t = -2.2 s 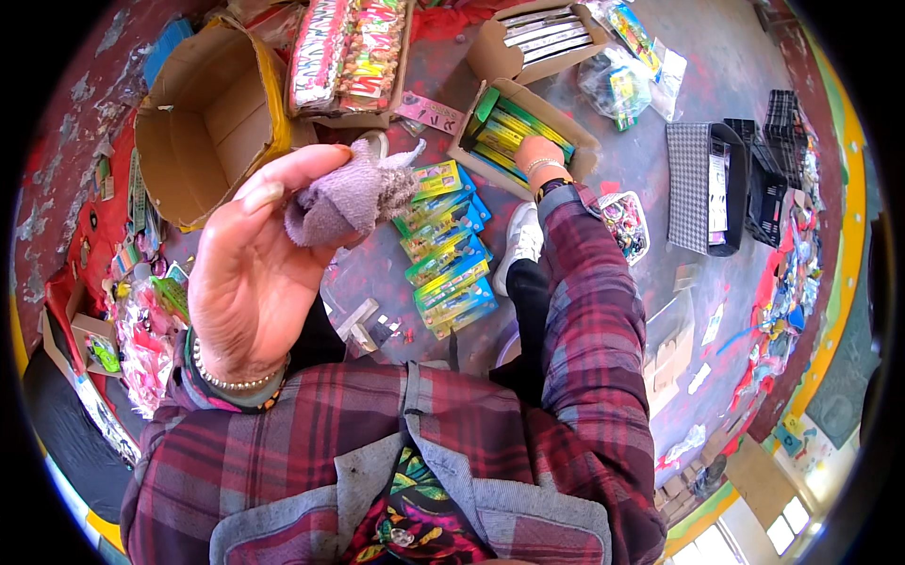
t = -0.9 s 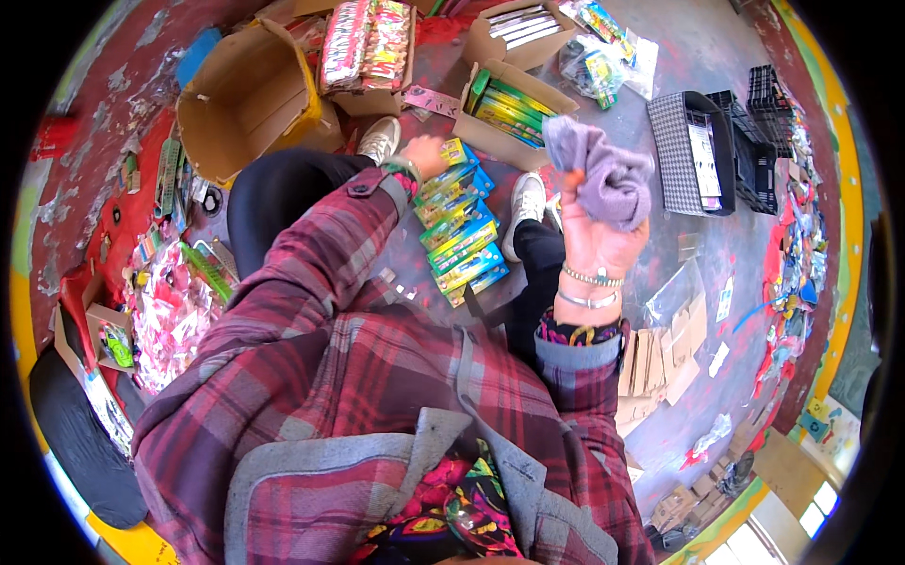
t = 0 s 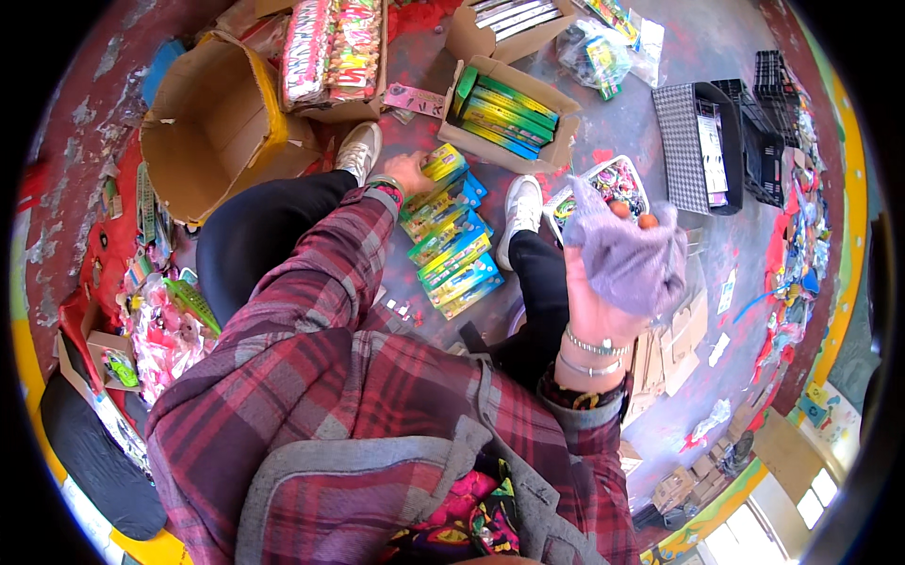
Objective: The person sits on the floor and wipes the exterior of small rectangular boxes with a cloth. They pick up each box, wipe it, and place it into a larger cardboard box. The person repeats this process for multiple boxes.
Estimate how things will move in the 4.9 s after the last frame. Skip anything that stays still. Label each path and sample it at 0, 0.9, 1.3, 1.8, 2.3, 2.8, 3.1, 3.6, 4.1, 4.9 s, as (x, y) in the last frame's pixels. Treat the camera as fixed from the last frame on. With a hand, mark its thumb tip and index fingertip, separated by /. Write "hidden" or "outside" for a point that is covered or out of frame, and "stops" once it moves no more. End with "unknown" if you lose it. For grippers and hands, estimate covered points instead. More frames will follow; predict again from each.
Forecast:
purple cloth: (629, 254) (541, 274) (423, 260) (621, 190) (615, 187) (465, 330) (388, 319) (597, 187) (524, 164) (334, 136)
small green, yellow and blue box: (438, 167) (436, 245) (477, 268) (440, 318) (414, 432) (382, 355) (402, 385) (372, 491) (365, 455) (539, 105)
left hand: (428, 180)/(426, 155) (409, 149)/(484, 173) (433, 205)/(480, 210) (433, 190)/(501, 209) (434, 238)/(504, 206) (376, 152)/(469, 164) (414, 174)/(488, 203) (403, 177)/(503, 204) (388, 163)/(471, 178) (258, 147)/(315, 104)
right hand: (677, 253)/(657, 221) (547, 281)/(576, 253) (437, 280)/(421, 244) (654, 188)/(649, 169) (646, 187)/(643, 164) (465, 337)/(466, 319) (419, 323)/(379, 300) (602, 186)/(619, 186) (499, 214)/(496, 178) (569, 91)/(570, 74)

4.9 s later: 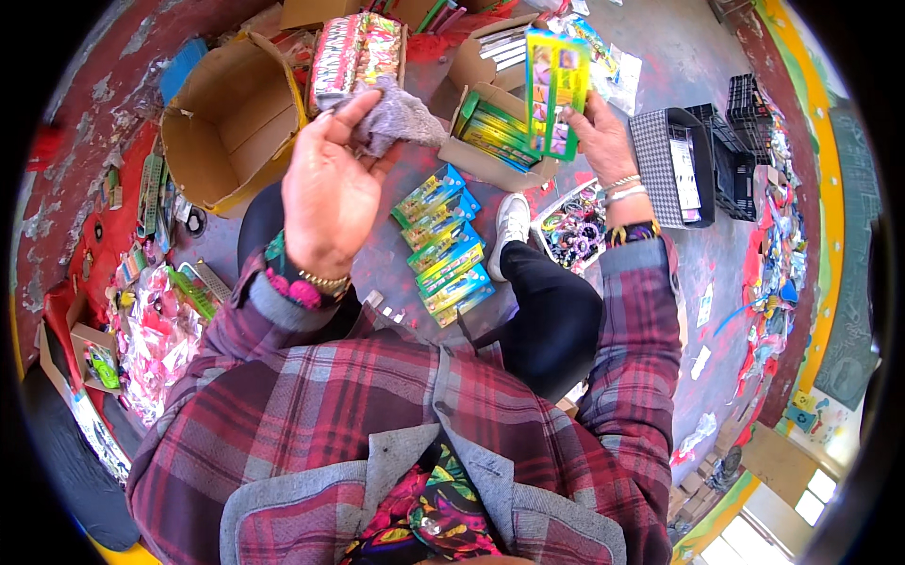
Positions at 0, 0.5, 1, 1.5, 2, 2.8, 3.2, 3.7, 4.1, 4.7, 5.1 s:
purple cloth: (389, 120) (392, 108) (397, 114) (404, 116) (405, 132) (390, 123) (387, 140) (452, 154) (504, 169) (385, 266) (538, 138)
small green, yellow and blue box: (556, 95) (493, 114) (492, 121) (495, 138) (495, 138) (495, 138) hidden hidden hidden hidden hidden
small green, yellow and blue box: (450, 268) (450, 268) (450, 268) (450, 268) (450, 268) (439, 266) (466, 183) (429, 204) (440, 217) (427, 180) (461, 255)
left hand: (325, 118)/(377, 93) (304, 110)/(368, 87) (310, 111)/(371, 93) (324, 114)/(379, 95) (349, 119)/(393, 104) (348, 119)/(380, 101) (370, 124)/(393, 118) (425, 161)/(468, 161) (431, 165)/(489, 158) (408, 122)/(474, 130) (459, 171)/(509, 201)
right hand: (561, 109)/(561, 96) (507, 152)/(508, 145) (507, 153)/(509, 157) (508, 160)/(516, 153) (460, 230)/(459, 227) (448, 255)/(446, 252) (486, 180)/(478, 178) (518, 157)/(519, 142) (526, 149)/(493, 137) (435, 274)/(403, 262) (559, 155)/(564, 129)

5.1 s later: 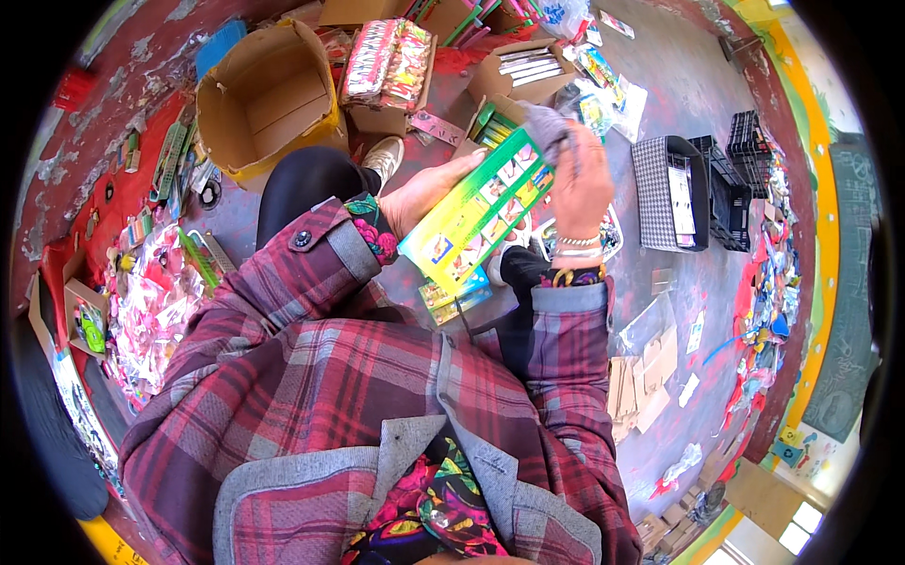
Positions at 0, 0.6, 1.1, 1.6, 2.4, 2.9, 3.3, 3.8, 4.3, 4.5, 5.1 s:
purple cloth: (547, 130) (604, 158) (553, 218) (555, 237) (543, 226) (607, 172) (506, 165) (475, 155) (448, 152) (436, 151) (402, 149)
small green, yellow and blue box: (478, 209) (457, 168) (468, 178) (482, 205) (472, 203) (476, 176) (456, 184) (455, 224) (453, 176) (466, 176) (556, 95)
left hand: (479, 149)/(519, 182) (448, 122)/(505, 146) (455, 137)/(514, 159) (463, 170)/(519, 210) (462, 156)/(514, 194) (466, 147)/(495, 154) (445, 125)/(494, 135) (466, 154)/(503, 169) (445, 139)/(474, 146) (461, 145)/(479, 149) (383, 98)/(411, 104)
right hand: (565, 145)/(570, 124) (627, 160)/(615, 149) (559, 185)/(568, 149) (562, 188)/(554, 165) (542, 184)/(543, 164) (642, 168)/(625, 151) (520, 212)/(528, 184) (509, 174)/(501, 148) (488, 161)/(472, 163) (496, 162)/(478, 154) (576, 108)/(573, 105)

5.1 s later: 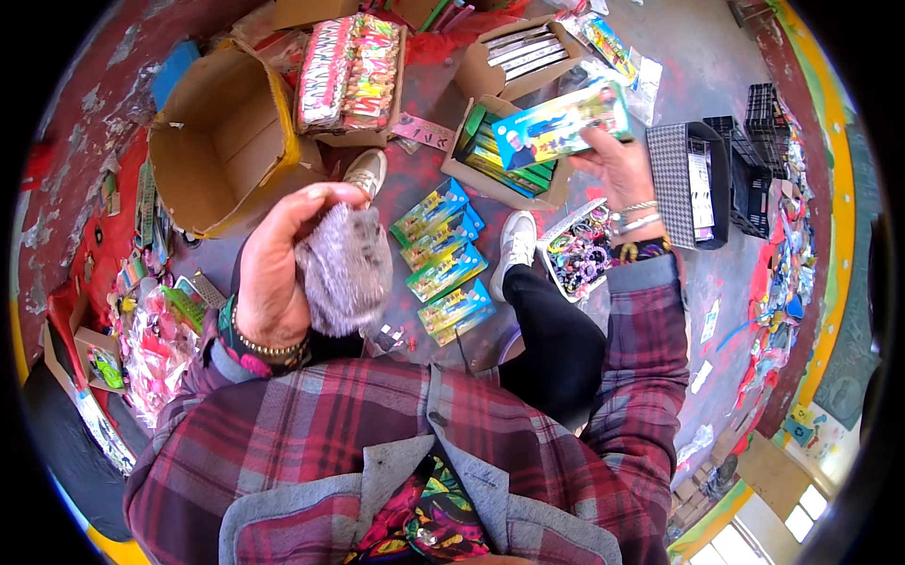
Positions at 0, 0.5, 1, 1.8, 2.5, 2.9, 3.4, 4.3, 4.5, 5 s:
purple cloth: (345, 268) (354, 235) (353, 245) (436, 89) (427, 97) (431, 94) (428, 96) hidden hidden hidden
small green, yellow and blue box: (561, 124) (488, 123) (517, 133) (531, 154) (522, 157) (520, 147) (505, 132) (490, 152) (491, 150) (486, 140)
left hand: (309, 194)/(347, 196) (314, 166)/(345, 190) (365, 165)/(395, 194) (458, 137)/(479, 114) (465, 129)/(477, 110) (468, 125)/(476, 110) (470, 121)/(477, 109) (466, 122)/(478, 105) (470, 121)/(480, 107) (474, 120)/(480, 109)
right hand: (587, 130)/(583, 120) (487, 131)/(504, 132) (529, 137)/(537, 137) (527, 162)/(531, 160) (523, 165)/(524, 166) (512, 159)/(522, 154) (499, 145)/(513, 144) (479, 171)/(500, 159) (479, 164)/(495, 158) (477, 157)/(489, 157)

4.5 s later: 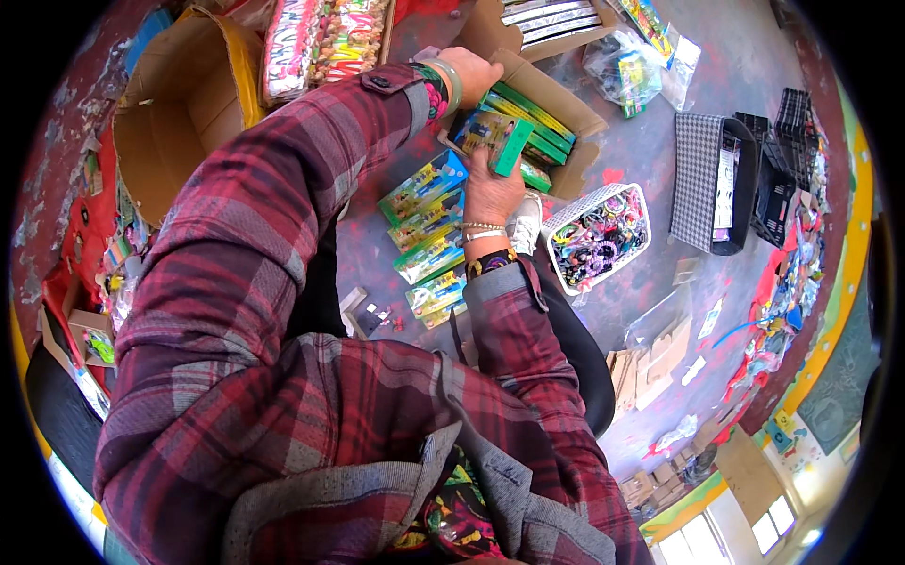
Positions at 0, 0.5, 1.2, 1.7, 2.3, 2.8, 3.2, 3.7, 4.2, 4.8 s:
purple cloth: hidden hidden hidden (427, 147) (427, 135) (425, 137) (382, 118) (415, 138) (413, 129) (385, 112)
left hand: (475, 88)/(489, 72) (480, 87)/(488, 74) (473, 71)/(481, 54) (477, 114)/(479, 82) (480, 102)/(476, 76) (482, 121)/(460, 95) (430, 96)/(420, 89) (449, 118)/(459, 118) (439, 98)/(449, 97) (447, 73)/(455, 62)
right hand: (481, 145)/(501, 137) (479, 135)/(494, 134) (482, 137)/(485, 119) (500, 154)/(501, 149) (523, 165)/(524, 160) (526, 160)/(524, 159) (520, 155)/(519, 154) (474, 114)/(487, 111) (500, 97)/(495, 93) (523, 164)/(523, 158)

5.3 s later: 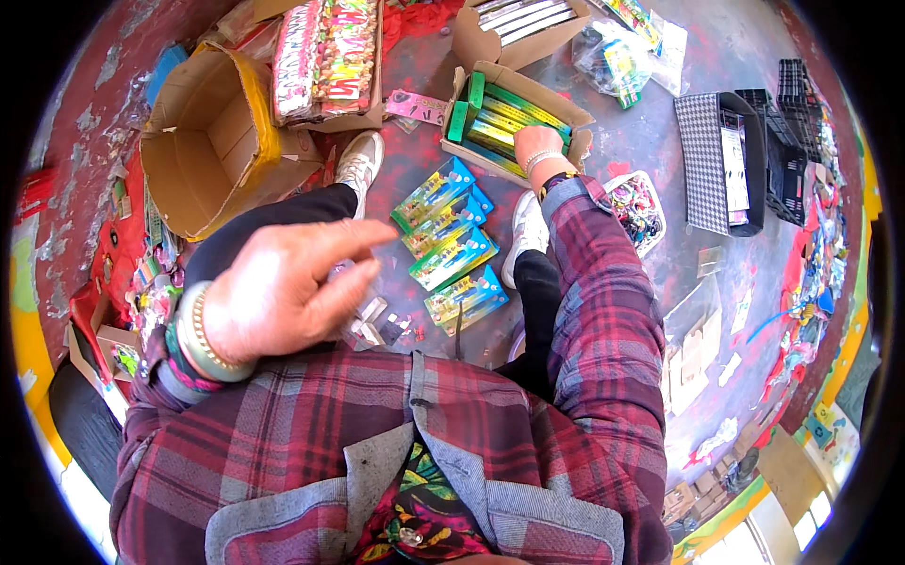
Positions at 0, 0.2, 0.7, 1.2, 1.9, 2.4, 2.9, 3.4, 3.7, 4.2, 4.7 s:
purple cloth: hidden hidden hidden (356, 261) (564, 213) (710, 301) (720, 298) (685, 298) (676, 303) (346, 348) (661, 230)
small green, yellow and blue box: (452, 257) (452, 257) (452, 257) (452, 257) (452, 257) (452, 257) (461, 254) (480, 250) (471, 283) (455, 238) (478, 309)
left hand: (364, 263)/(383, 232) (379, 258)/(396, 229) (369, 243)/(386, 217) (384, 189)/(386, 175) (431, 158)/(464, 143) (436, 247)/(425, 240) (438, 261)/(422, 237) (471, 259)/(488, 236) (426, 290)/(503, 234) (390, 216)/(464, 238) (411, 269)/(484, 281)
right hand: (525, 144)/(526, 146) (523, 142)/(525, 145) (522, 138)/(523, 141) (524, 142)/(531, 139) (598, 221)/(595, 183) (760, 321)/(757, 269) (775, 307)/(772, 272) (742, 321)/(729, 250) (728, 337)/(744, 257) (372, 363)/(347, 337) (703, 217)/(690, 198)

